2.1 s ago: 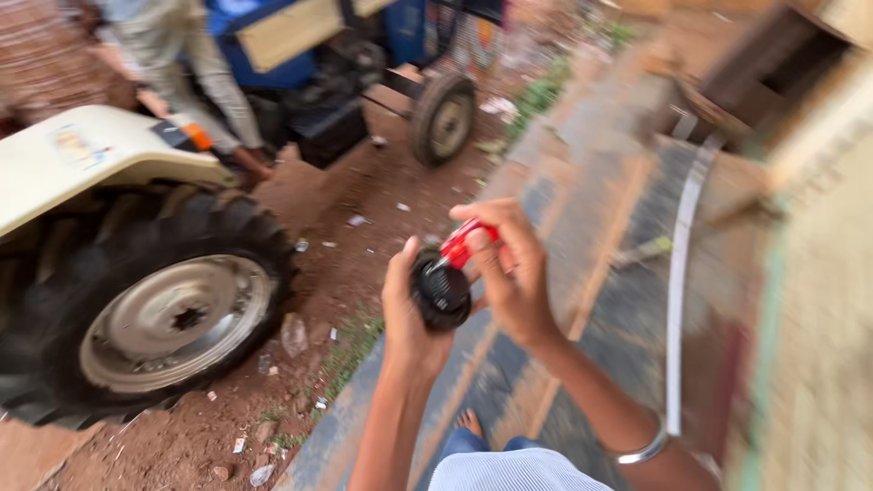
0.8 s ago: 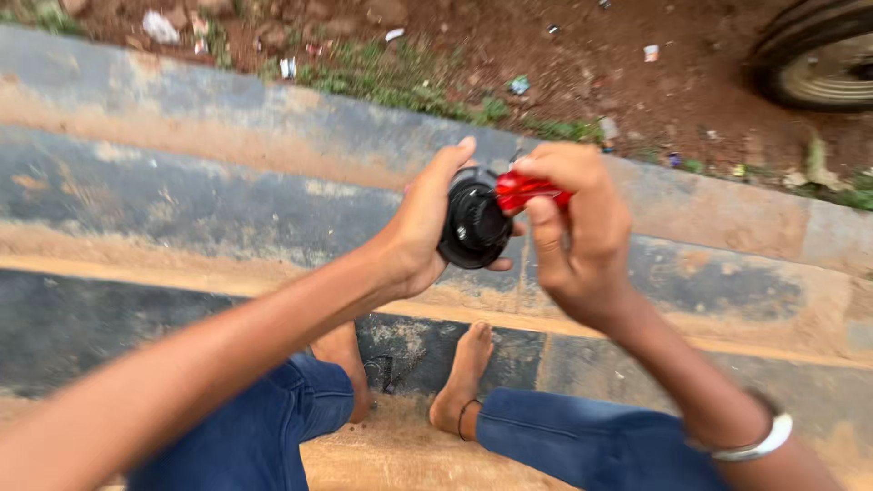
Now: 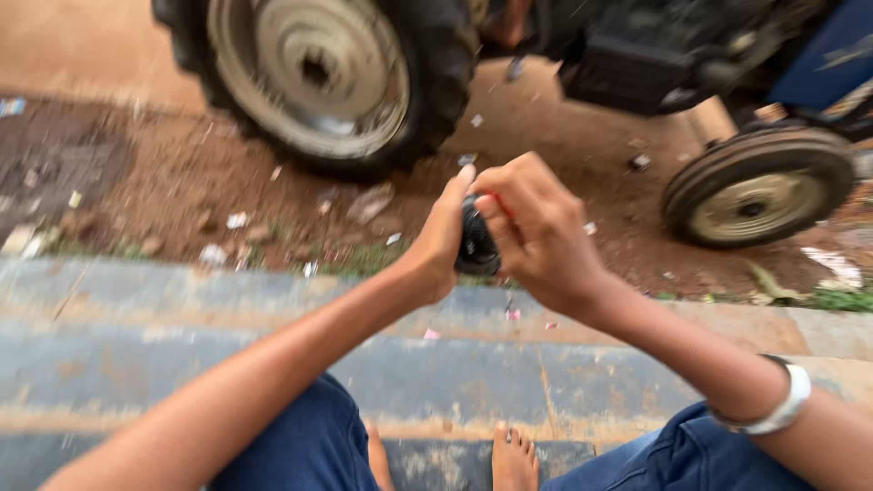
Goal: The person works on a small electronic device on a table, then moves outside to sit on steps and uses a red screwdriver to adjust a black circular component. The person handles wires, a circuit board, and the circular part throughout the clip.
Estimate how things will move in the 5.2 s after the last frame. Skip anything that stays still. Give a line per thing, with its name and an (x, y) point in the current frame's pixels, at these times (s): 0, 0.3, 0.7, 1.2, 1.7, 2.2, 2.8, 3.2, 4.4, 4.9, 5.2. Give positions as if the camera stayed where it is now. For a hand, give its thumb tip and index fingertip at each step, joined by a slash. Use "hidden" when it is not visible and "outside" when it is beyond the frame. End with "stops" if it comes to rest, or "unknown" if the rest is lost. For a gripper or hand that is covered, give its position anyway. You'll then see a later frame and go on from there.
black circular component: (475, 239) (468, 237) (464, 240) (456, 227) (437, 257) (441, 255) (445, 259) (449, 261) stops
stubby red screwdriver: (499, 207) (492, 223) (536, 220) (506, 194) (451, 228) (461, 236) (463, 244) (472, 244) (464, 248) (462, 239) (464, 251)
left hand: (462, 165)/(497, 201) (450, 168)/(479, 207) (458, 174)/(479, 203) (452, 192)/(471, 196) (423, 225)/(447, 236) (426, 224)/(449, 241) (433, 229)/(452, 247) (435, 228)/(459, 247) stops
right hand: (481, 197)/(480, 186) (488, 219)/(480, 208) (530, 205)/(532, 194) (498, 191)/(515, 182) (443, 232)/(459, 220) (457, 238)/(459, 224) (454, 235)/(458, 227) (463, 236)/(471, 234) (466, 240)/(464, 221) (462, 244)/(457, 223) (467, 237)/(466, 221)

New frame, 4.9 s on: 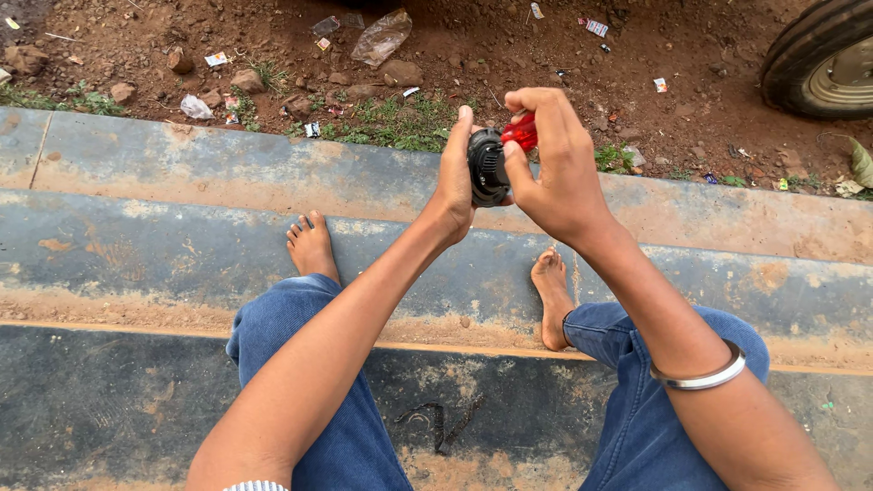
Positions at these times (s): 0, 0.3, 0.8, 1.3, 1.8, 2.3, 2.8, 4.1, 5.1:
black circular component: (487, 168) (490, 166) (489, 161) (490, 171) (474, 206) (550, 148) (555, 188) (490, 100) (482, 92)
stubby red screwdriver: (520, 134) (518, 152) (529, 148) (526, 166) (507, 218) (588, 166) (578, 208) (565, 71) (535, 80)
left hand: (464, 107)/(501, 141) (466, 109)/(502, 143) (463, 106)/(498, 139) (469, 105)/(503, 146) (443, 134)/(457, 154) (313, 284)/(309, 267) (318, 183)/(308, 180) (483, 40)/(518, 53) (465, 24)/(503, 58)
right hand: (518, 141)/(515, 102) (526, 126)/(529, 97) (520, 153)/(519, 107) (492, 210)/(490, 125) (477, 236)/(491, 181) (537, 172)/(582, 112) (557, 209)/(582, 173) (546, 77)/(546, 53) (520, 72)/(528, 65)

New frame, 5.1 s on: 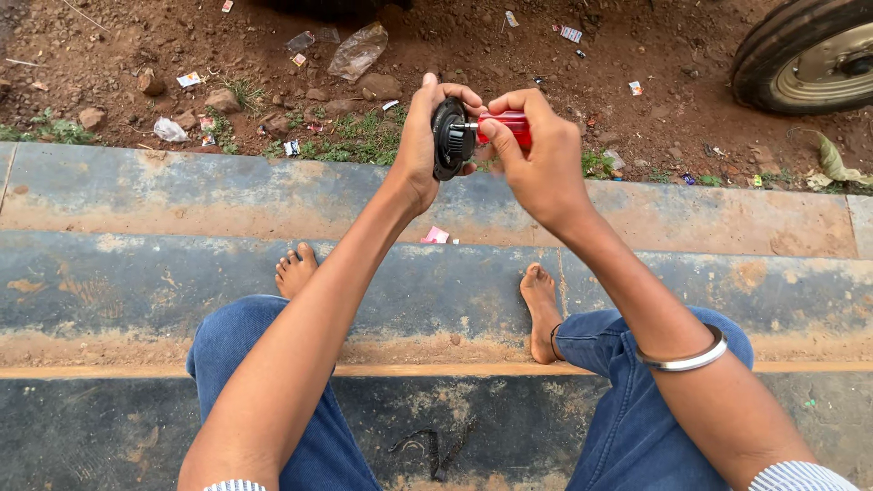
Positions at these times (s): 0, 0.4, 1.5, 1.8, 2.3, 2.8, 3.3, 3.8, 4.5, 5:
black circular component: (452, 138) (460, 153) (466, 147) (464, 151) (459, 147) (469, 164) (467, 171) (466, 171) (468, 170) (471, 155)
stubby red screwdriver: (502, 130) (498, 140) (516, 141) (512, 141) (504, 142) (507, 161) (501, 164) (498, 164) (510, 163) (509, 152)
left hand: (430, 74)/(471, 103) (427, 84)/(484, 113) (432, 82)/(490, 108) (436, 83)/(489, 111) (434, 82)/(483, 105) (459, 103)/(495, 135) (453, 112)/(488, 143) (454, 108)/(485, 139) (455, 113)/(490, 148) (452, 91)/(493, 124)
right hand: (486, 123)/(495, 115) (490, 148)/(495, 122) (500, 125)/(501, 114) (486, 143)/(497, 118) (489, 156)/(502, 101) (487, 172)/(486, 149) (479, 175)/(484, 152) (488, 167)/(484, 149) (494, 176)/(487, 150) (499, 146)/(500, 130)

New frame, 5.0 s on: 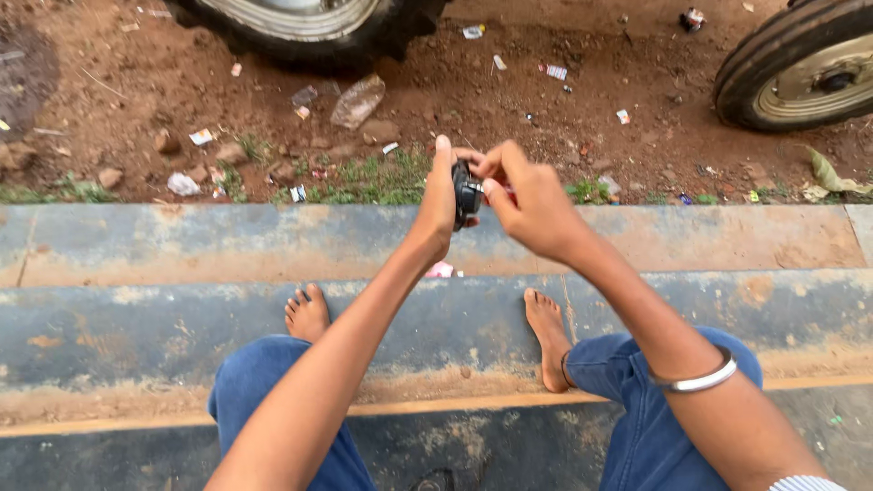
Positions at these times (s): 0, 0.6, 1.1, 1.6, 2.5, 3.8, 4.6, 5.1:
black circular component: (465, 195) (465, 200) (473, 196) (470, 188) (461, 174) (475, 195) (406, 149) (404, 146)
stubby red screwdriver: (499, 191) (501, 199) (506, 199) (507, 190) (506, 157) (510, 185) (457, 304) (459, 362)
left hand: (444, 140)/(484, 166) (443, 146)/(485, 174) (455, 145)/(491, 176) (460, 135)/(493, 168) (434, 120)/(472, 149) (457, 145)/(481, 176) (342, 109)/(414, 122) (336, 116)/(408, 117)
right hand: (489, 186)/(489, 172) (477, 215)/(483, 188) (480, 198)/(488, 191) (478, 195)/(487, 187) (489, 168)/(486, 141) (484, 180)/(493, 173) (464, 305)/(450, 292) (490, 423)/(481, 424)

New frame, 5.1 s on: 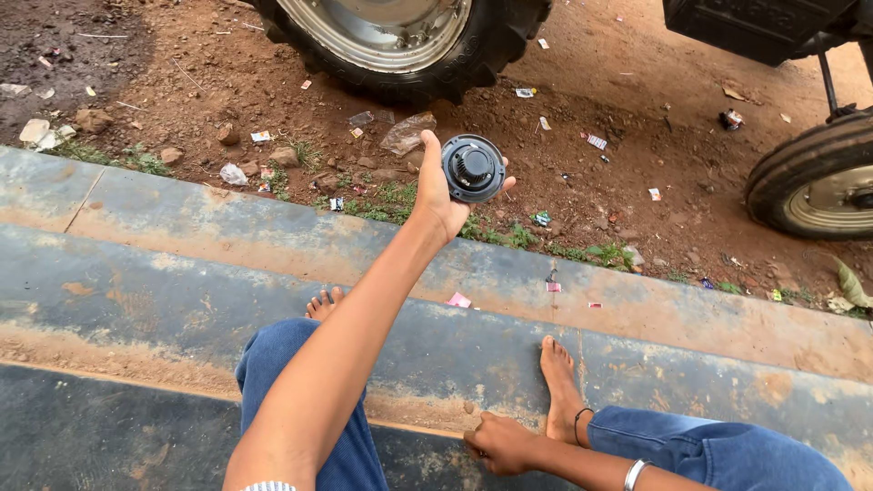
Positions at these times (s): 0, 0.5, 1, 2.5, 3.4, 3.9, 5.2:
black circular component: (472, 168) (476, 169) (490, 169) (509, 186) (521, 192) (526, 194) (539, 195)
stubby red screwdriver: (476, 385) (465, 438) (573, 184) (557, 168) (569, 165) (568, 175) (587, 169)
left hand: (419, 131)/(481, 144) (435, 129)/(483, 145) (493, 144)/(496, 149) (474, 139)/(516, 155) (511, 138)/(527, 159) (489, 157)/(532, 156) (508, 161)/(548, 161)
right hand: (491, 458)/(482, 457) (468, 453)/(465, 452) (559, 196)/(574, 167) (550, 159)/(562, 142) (575, 153)/(559, 143) (593, 147)/(575, 158) (613, 130)/(598, 144)

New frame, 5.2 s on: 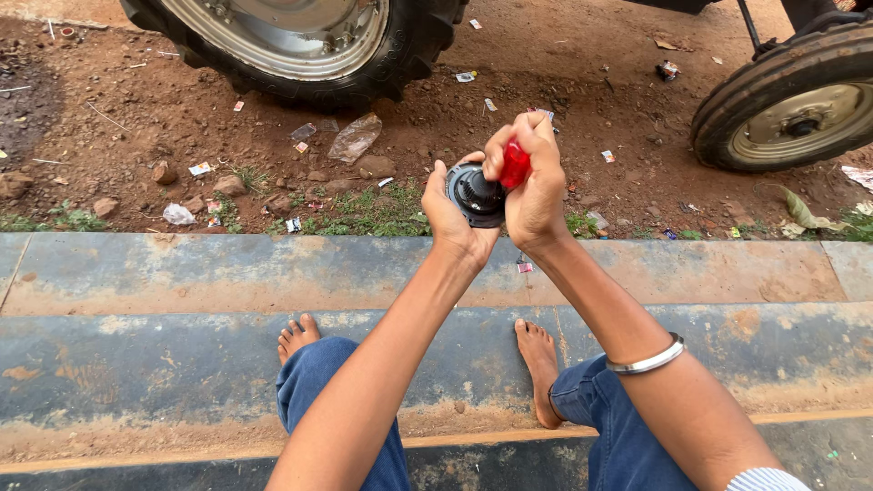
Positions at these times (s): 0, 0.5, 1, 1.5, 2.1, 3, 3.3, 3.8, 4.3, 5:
black circular component: (477, 194) (477, 194) (473, 189) (474, 193) (469, 188) (462, 181) stops
stubby red screwdriver: (513, 165) (514, 161) (502, 156) (505, 166) (501, 157) (502, 144) (487, 139) (483, 140) (487, 145) (493, 148)
left hand: (439, 164)/(479, 158) (442, 163)/(478, 157) (433, 160)/(468, 151) (436, 165)/(470, 158) (430, 161)/(466, 153) (420, 148)/(458, 140) (412, 146)/(451, 137) (409, 147)/(448, 136) (412, 146)/(453, 138) (417, 144)/(457, 139)
right hand: (529, 122)/(519, 137) (529, 124)/(509, 142) (524, 115)/(504, 130) (517, 123)/(513, 138) (512, 119)/(505, 134) (517, 106)/(484, 112) (503, 108)/(478, 118) (512, 101)/(474, 118) (509, 101)/(482, 127) (500, 114)/(498, 124)

